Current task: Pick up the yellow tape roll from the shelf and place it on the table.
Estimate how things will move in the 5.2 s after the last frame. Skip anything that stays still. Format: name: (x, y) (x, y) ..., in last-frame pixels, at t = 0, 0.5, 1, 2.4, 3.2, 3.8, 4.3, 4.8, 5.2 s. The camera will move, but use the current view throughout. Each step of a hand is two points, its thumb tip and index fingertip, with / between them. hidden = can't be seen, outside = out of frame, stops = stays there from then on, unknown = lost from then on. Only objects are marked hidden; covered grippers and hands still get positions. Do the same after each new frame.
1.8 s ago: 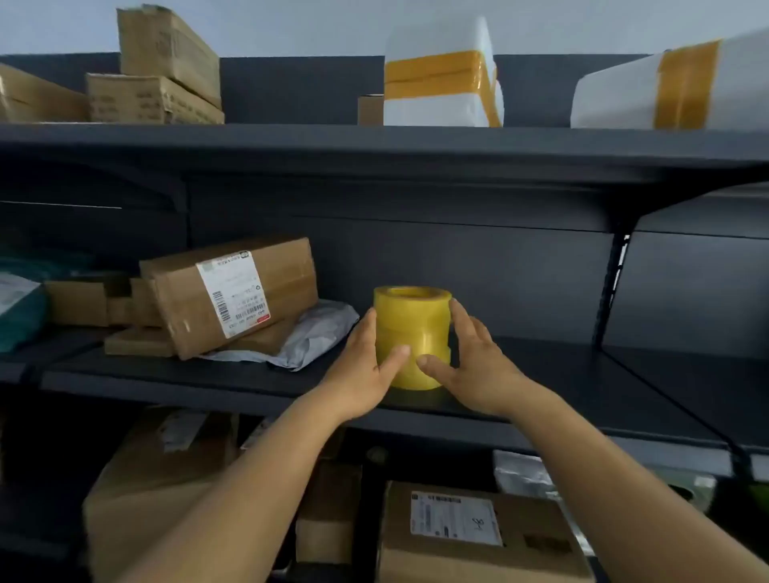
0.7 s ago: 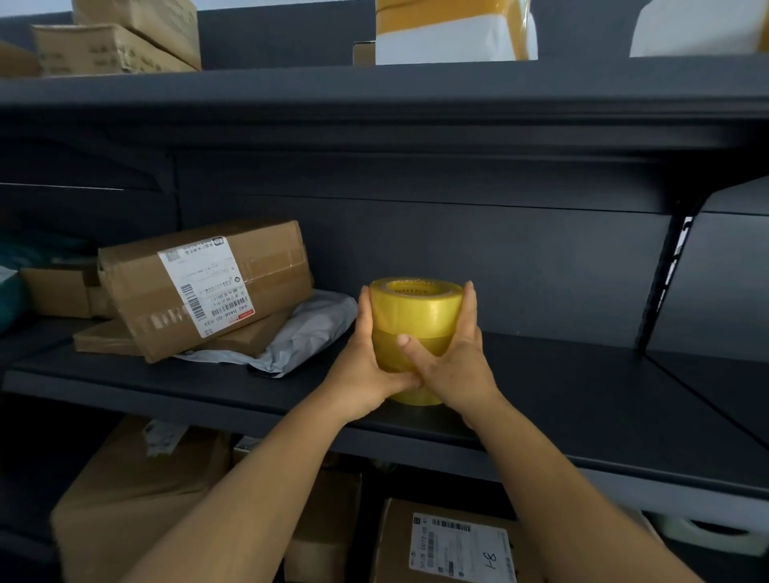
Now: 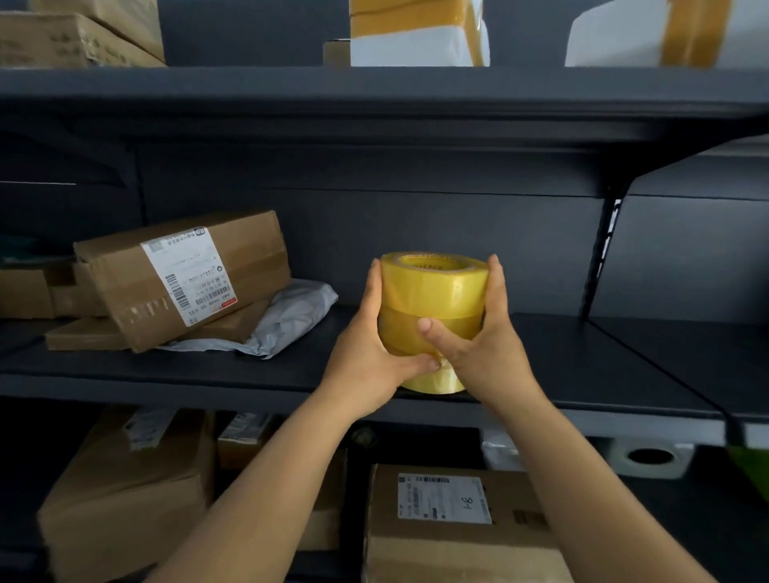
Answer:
yellow tape roll: (434, 285) (624, 374) hidden hidden hidden hidden hidden hidden hidden
stack of two yellow tape rolls: (431, 353) (610, 478) hidden hidden hidden hidden hidden hidden hidden
left hand: (444, 360)/(375, 251) (640, 501)/(530, 316) unknown
right hand: (416, 317)/(500, 247) (594, 428)/(759, 332) unknown

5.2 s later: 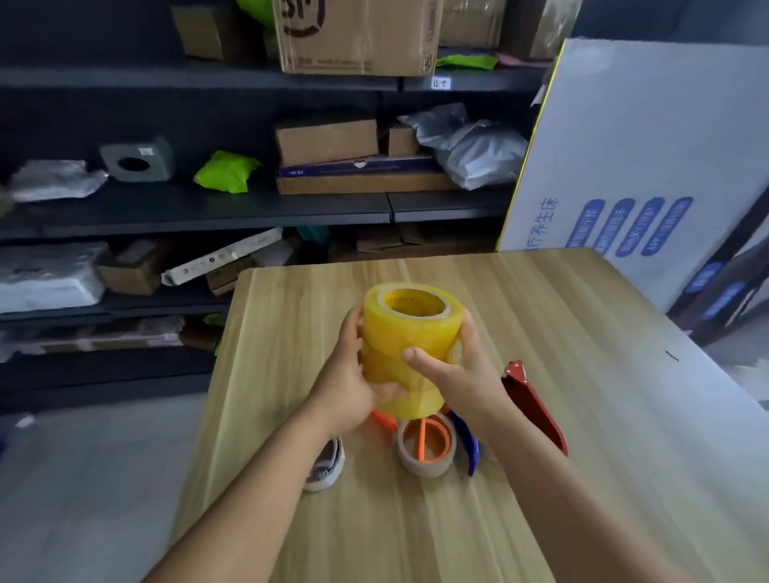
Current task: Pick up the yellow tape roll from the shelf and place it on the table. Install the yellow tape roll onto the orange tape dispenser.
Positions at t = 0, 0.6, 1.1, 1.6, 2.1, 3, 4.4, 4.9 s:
yellow tape roll: (412, 317) (385, 301) (388, 319) stops
stack of two yellow tape rolls: (408, 380) (390, 343) (392, 356) (386, 358) stops
orange tape dispenser with grey hub: (348, 436) (348, 436) (348, 436) (348, 436) (348, 436) (346, 438) (363, 445) (359, 438)
empty white tape core: (323, 464) (323, 464) (323, 464) (323, 464) (323, 464) (337, 481) (363, 480) (359, 477)
left hand: (408, 387)/(371, 301) (388, 351)/(355, 296) (393, 361)/(358, 317) (363, 402)/(348, 344) (324, 494)/(307, 439) (311, 467)/(319, 455) (390, 525)/(353, 461) (387, 527)/(351, 442)
right hand: (399, 348)/(431, 302) (378, 337)/(404, 289) (382, 361)/(408, 308) (375, 395)/(393, 326) (317, 502)/(331, 422) (323, 522)/(336, 434) (369, 475)/(380, 461) (343, 506)/(353, 428)

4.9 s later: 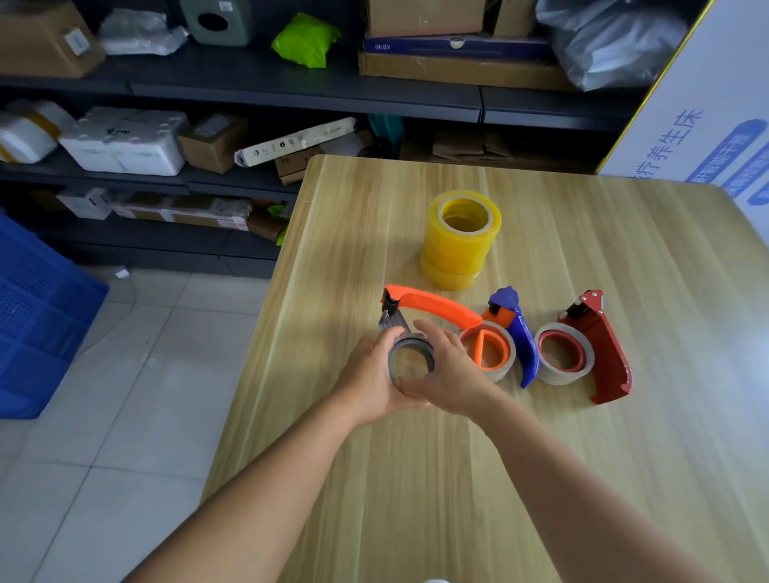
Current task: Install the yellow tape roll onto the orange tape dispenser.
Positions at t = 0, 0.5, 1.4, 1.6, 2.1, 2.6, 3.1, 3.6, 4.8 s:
orange tape dispenser with grey hub: (417, 328) (413, 332) (423, 339) (420, 333) (421, 329) (435, 326) (412, 336) stops
empty white tape core: (411, 362) (405, 364) (398, 363) (400, 357) (400, 352) (408, 346) (394, 337) (342, 300) (336, 285)
left hand: (434, 406)/(409, 330) (404, 395)/(393, 332) (420, 400)/(398, 338) (414, 393)/(397, 331) (416, 392)/(397, 324) (418, 389)/(406, 312) (409, 382)/(388, 304) (352, 327)/(320, 268) (442, 253)/(449, 203)
right hand: (396, 380)/(413, 318) (398, 393)/(403, 316) (402, 389)/(403, 321) (411, 377)/(406, 345) (405, 379)/(412, 338) (406, 379)/(416, 307) (394, 368)/(398, 297) (371, 327)/(353, 274) (455, 246)/(462, 198)

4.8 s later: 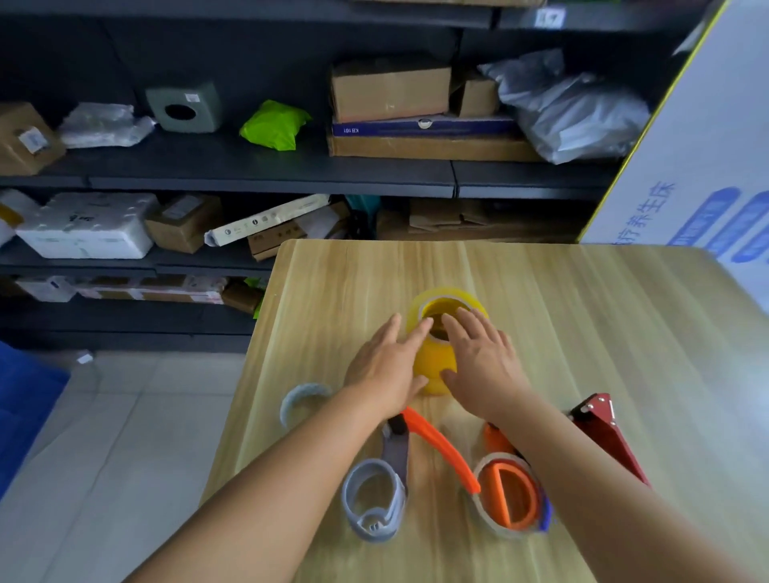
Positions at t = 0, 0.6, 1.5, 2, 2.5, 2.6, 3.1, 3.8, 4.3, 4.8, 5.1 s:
yellow tape roll: (447, 320) (448, 311) (388, 435) (369, 477) (346, 491) (350, 491) (366, 521) (366, 487) (363, 550) (371, 547) (388, 539)
orange tape dispenser with grey hub: (398, 469) (398, 469) (398, 469) (398, 469) (398, 469) (398, 469) (398, 469) (398, 469) (398, 469) (393, 501) (393, 493)
left hand: (425, 369)/(428, 311) (436, 347)/(432, 329) (376, 440)/(366, 372) (362, 508)/(340, 435) (341, 475)/(300, 462) (343, 477)/(305, 470) (343, 492)/(332, 468) (332, 461)/(314, 437) (328, 529)/(304, 506) (343, 538)/(308, 512) (321, 547)/(320, 512)
right hand: (439, 363)/(442, 306) (440, 347)/(462, 291) (386, 462)/(389, 379) (372, 487)/(383, 409) (322, 570)/(340, 483) (328, 569)/(334, 488) (384, 494)/(371, 480) (385, 453)/(391, 452) (369, 521)/(389, 464) outside/(391, 491) outside/(366, 511)

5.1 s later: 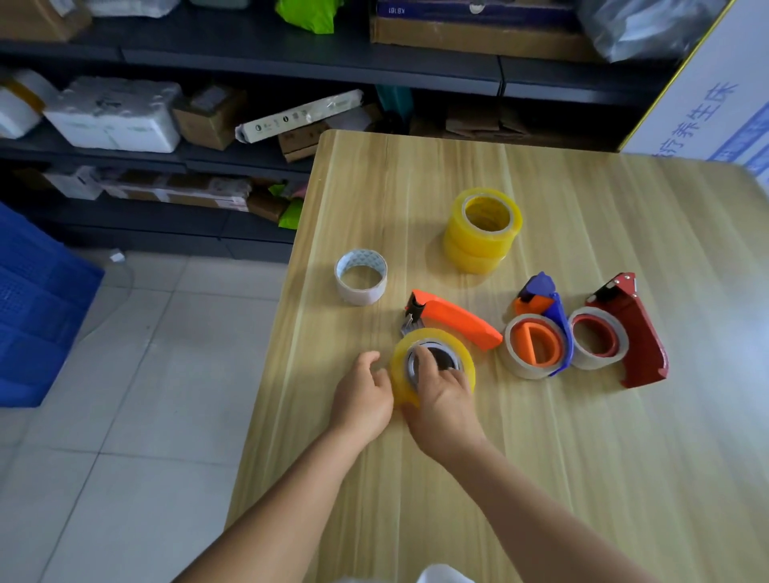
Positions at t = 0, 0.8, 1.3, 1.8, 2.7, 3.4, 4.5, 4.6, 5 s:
yellow tape roll: (433, 369) (448, 387) (461, 395) (460, 385) (441, 351) (435, 350) (437, 346) stops
orange tape dispenser with grey hub: (442, 329) (455, 370) (509, 402) (543, 385) (505, 343) (541, 361) (504, 337) (506, 332) (518, 315)
left hand: (380, 366)/(375, 347) (427, 343)/(425, 352) (452, 352)/(434, 357) (430, 333)/(423, 345) (421, 288)/(407, 301) (418, 284)/(405, 296) (423, 290)/(416, 303) (423, 287)/(416, 300) (423, 280)/(414, 290)
right hand: (406, 393)/(418, 343) (459, 394)/(440, 362) (459, 379)/(458, 366) (438, 382)/(453, 351) (424, 375)/(445, 322) (417, 368)/(428, 305) (419, 363)/(424, 310) (420, 360)/(425, 308) (419, 363)/(421, 304)

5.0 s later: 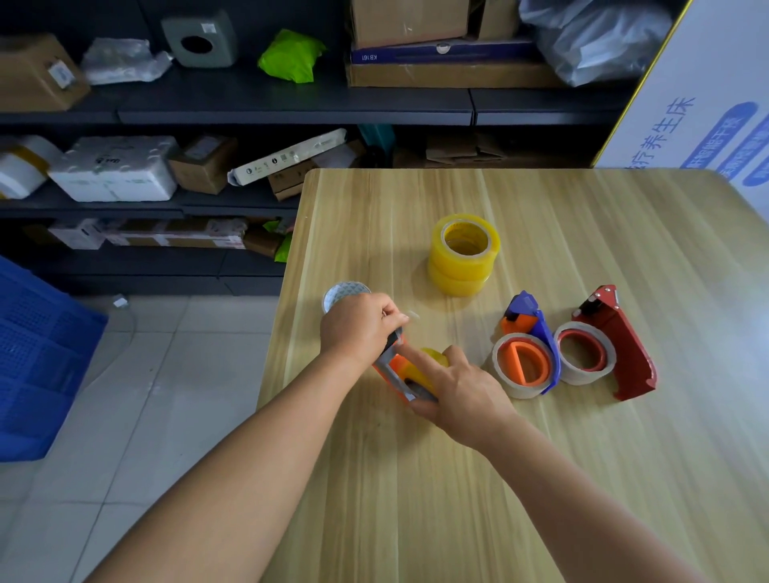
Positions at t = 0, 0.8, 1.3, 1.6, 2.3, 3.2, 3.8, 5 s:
yellow tape roll: (422, 371) (421, 374) (423, 368) (418, 366) (419, 367) (446, 363) (471, 361) (495, 367)
orange tape dispenser with grey hub: (399, 370) (395, 362) (397, 355) (397, 350) (397, 350) (423, 347) (440, 339) (456, 346)
left hand: (403, 309)/(396, 319) (380, 304)/(375, 318) (378, 299)/(379, 310) (393, 302)/(382, 320) (392, 302)/(382, 317) (414, 273)/(405, 293) (423, 197)/(412, 224) (406, 136)/(414, 157)
right hand: (405, 392)/(403, 332) (406, 392)/(410, 341) (414, 385)/(419, 334) (401, 373)/(410, 321) (398, 372)/(410, 316) (410, 368)/(444, 304) (446, 377)/(487, 306) (464, 376)/(489, 296)

